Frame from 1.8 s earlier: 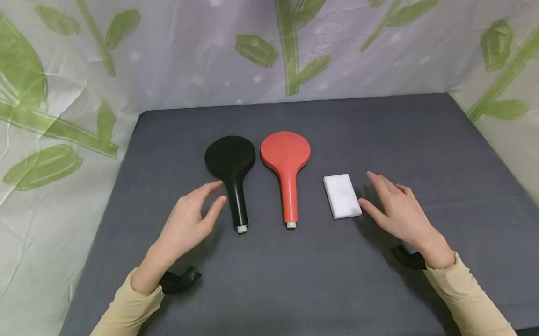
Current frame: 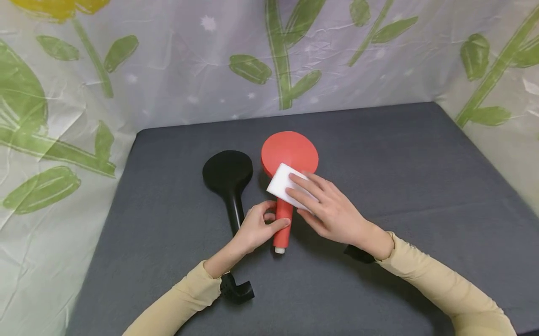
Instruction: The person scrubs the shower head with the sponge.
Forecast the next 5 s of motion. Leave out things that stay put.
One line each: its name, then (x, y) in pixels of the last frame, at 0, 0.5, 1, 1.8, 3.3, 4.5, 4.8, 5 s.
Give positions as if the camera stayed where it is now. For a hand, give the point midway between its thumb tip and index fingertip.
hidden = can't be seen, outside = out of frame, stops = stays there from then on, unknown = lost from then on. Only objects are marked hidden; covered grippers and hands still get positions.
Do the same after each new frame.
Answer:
red shower head: (289, 162) (299, 186) (300, 163) (302, 183) (300, 180) (291, 177) (288, 177) (281, 171)
white sponge: (292, 188) (305, 152) (293, 186) (316, 146) (329, 146) (330, 147) (317, 163) (307, 177)
left hand: (283, 214) (289, 228) (288, 226) (288, 226) (291, 227) (289, 221) stops
right hand: (289, 199) (299, 164) (291, 196) (309, 159) (324, 157) (322, 161) (311, 178) (304, 189)

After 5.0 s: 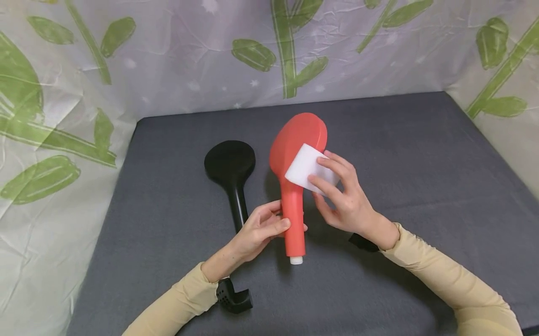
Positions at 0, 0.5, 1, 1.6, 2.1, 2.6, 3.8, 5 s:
red shower head: (286, 164) (307, 176) (300, 163) (311, 172) (307, 169) (306, 170) (304, 173) (293, 153)
white sponge: (312, 171) (355, 132) (357, 141) (362, 125) (361, 124) (354, 128) (326, 144) (326, 153)
left hand: (292, 215) (295, 224) (285, 210) (276, 206) (271, 201) (267, 198) (266, 197) (277, 201)
right hand: (309, 183) (354, 136) (356, 139) (363, 124) (358, 123) (350, 131) (314, 161) (321, 166)

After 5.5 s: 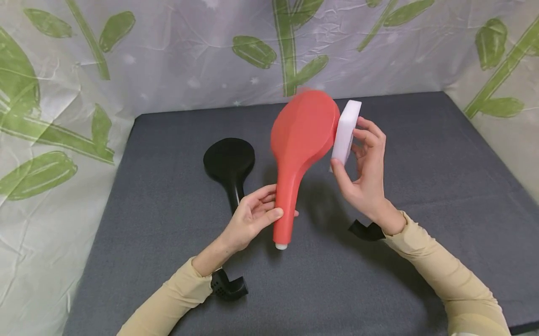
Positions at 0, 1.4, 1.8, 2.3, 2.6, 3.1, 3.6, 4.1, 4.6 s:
red shower head: (296, 153) (296, 171) (301, 175) (300, 173) (301, 179) (295, 168) (302, 177) (294, 170) (295, 170)
white sponge: (345, 135) (312, 150) (307, 150) (308, 148) (299, 153) (325, 140) (302, 145) (320, 146) (314, 144)
left hand: (283, 200) (290, 211) (293, 212) (292, 208) (294, 211) (290, 206) (296, 213) (291, 207) (290, 205)
right hand: (338, 146) (305, 164) (303, 161) (305, 158) (296, 165) (318, 151) (298, 158) (312, 157) (307, 155)

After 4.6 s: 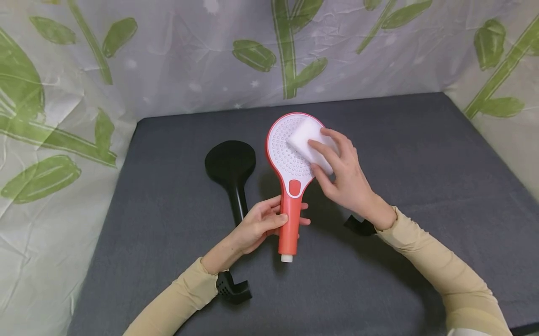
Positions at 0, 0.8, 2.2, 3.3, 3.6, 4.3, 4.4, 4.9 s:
red shower head: (295, 171) (277, 155) (273, 150) (254, 152) (265, 154) (268, 156) (263, 155) (270, 153)
white sponge: (313, 146) (301, 197) (290, 184) (287, 221) (288, 207) (289, 191) (289, 203) (290, 183)
left hand: (290, 206) (274, 189) (271, 188) (265, 183) (269, 187) (271, 190) (267, 188) (272, 189)
right hand: (307, 157) (297, 207) (287, 198) (287, 230) (287, 217) (287, 204) (287, 216) (286, 200)

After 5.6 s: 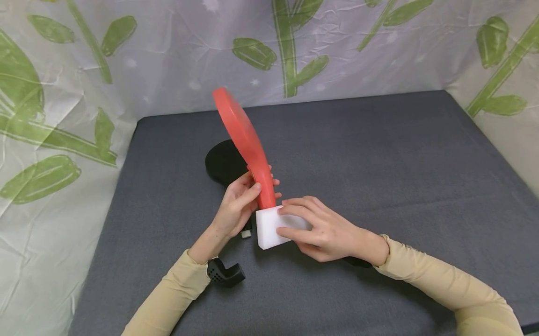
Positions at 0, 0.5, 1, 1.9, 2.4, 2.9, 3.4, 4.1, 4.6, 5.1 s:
red shower head: (253, 152) (261, 155) (253, 150) (253, 154) (262, 160) (258, 158) (261, 164) (264, 160) (265, 158) (268, 158)
white sponge: (282, 226) (287, 175) (284, 226) (286, 226) (288, 183) (282, 226) (292, 176) (290, 207) (286, 205) (291, 183)
left hand: (262, 178) (271, 189) (264, 182) (262, 182) (267, 189) (263, 182) (269, 188) (265, 186) stops
right hand: (283, 232) (284, 192) (283, 231) (287, 232) (283, 198) (284, 230) (287, 190) (288, 216) (283, 218) (286, 200)

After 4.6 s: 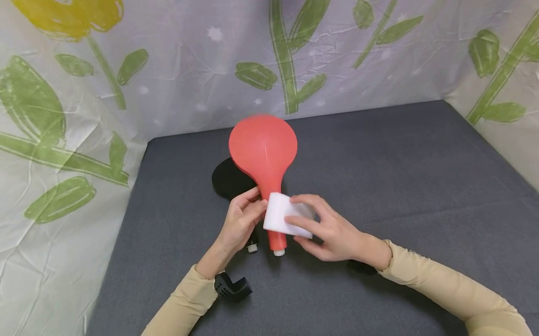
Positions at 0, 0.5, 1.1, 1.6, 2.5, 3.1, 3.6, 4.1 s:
red shower head: (267, 171) (270, 171) (260, 168) (256, 168) (250, 164) (251, 167) (263, 173) (283, 175)
white sponge: (289, 216) (292, 193) (290, 225) (290, 213) (300, 220) (299, 226) (285, 251) (323, 214)
left hand: (268, 195) (269, 196) (262, 191) (260, 189) (255, 186) (254, 184) (265, 194) (280, 193)
right hand: (286, 228) (288, 211) (288, 236) (287, 218) (300, 232) (300, 235) (291, 255) (318, 221)

